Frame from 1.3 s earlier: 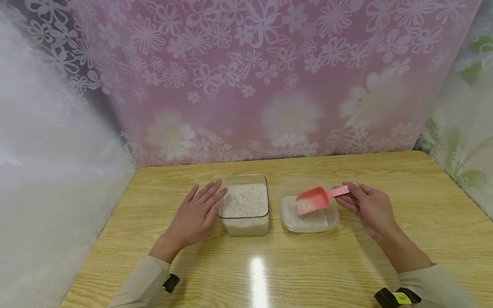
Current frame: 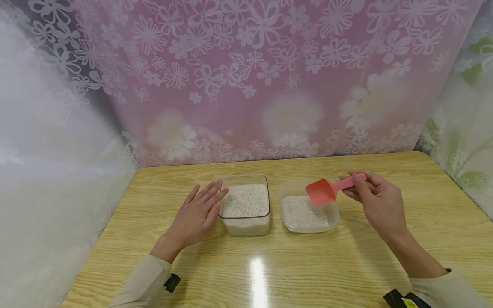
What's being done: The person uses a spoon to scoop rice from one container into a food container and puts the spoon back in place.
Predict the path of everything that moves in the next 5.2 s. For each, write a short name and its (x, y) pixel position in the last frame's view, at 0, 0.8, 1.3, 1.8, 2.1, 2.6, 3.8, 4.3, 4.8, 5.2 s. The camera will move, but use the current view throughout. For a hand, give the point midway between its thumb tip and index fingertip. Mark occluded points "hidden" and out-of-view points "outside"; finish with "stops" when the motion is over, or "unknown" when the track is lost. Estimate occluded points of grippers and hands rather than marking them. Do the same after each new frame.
pink plastic scoop: (329, 189) (294, 180) (260, 193) (249, 202) (248, 202) (247, 201) (274, 184) (308, 185) (326, 200) (327, 206)
right hand: (354, 176) (327, 165) (282, 173) (267, 181) (266, 182) (269, 182) (305, 172) (341, 175) (359, 186) (358, 189)

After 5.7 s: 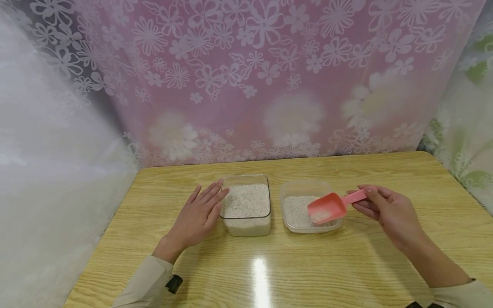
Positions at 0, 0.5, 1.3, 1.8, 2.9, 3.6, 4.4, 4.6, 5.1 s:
pink plastic scoop: (334, 205) (343, 200) (344, 189) (319, 180) (258, 190) (256, 195) stops
right hand: (365, 189) (372, 182) (372, 175) (354, 167) (287, 174) (284, 178) (284, 179) (285, 180) (288, 181)

